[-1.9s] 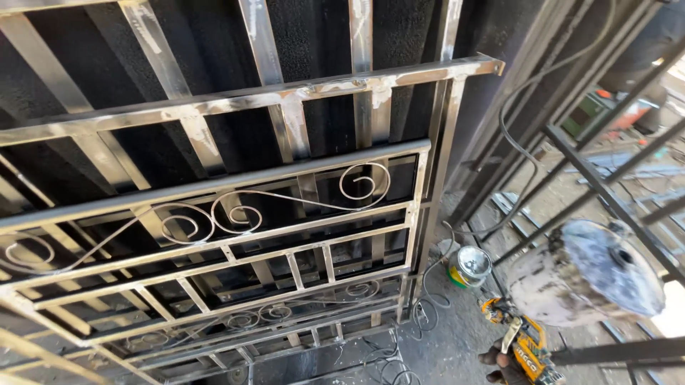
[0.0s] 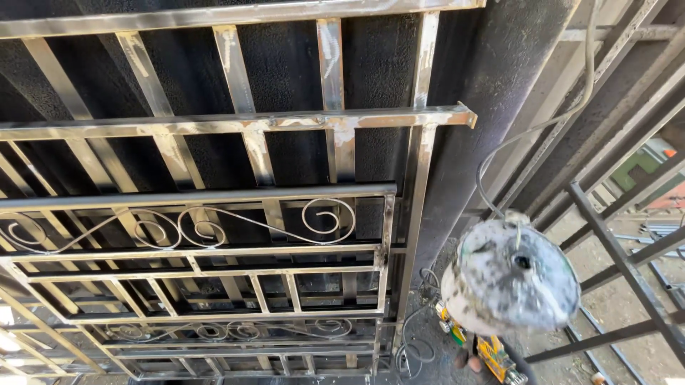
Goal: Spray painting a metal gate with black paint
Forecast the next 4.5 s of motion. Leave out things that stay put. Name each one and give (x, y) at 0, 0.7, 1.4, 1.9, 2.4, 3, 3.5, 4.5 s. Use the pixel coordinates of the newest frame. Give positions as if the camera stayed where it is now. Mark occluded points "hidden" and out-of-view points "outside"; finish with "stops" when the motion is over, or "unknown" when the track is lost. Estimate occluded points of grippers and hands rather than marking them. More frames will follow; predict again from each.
yellow electric spray gun with paint-stained cup: hidden outside (514, 263) (519, 266) (505, 281) (508, 299) (469, 329) (495, 297)
grey power cord: (410, 351) (410, 351) (397, 356) (382, 363) (390, 347) (387, 345) (393, 376) (409, 370)

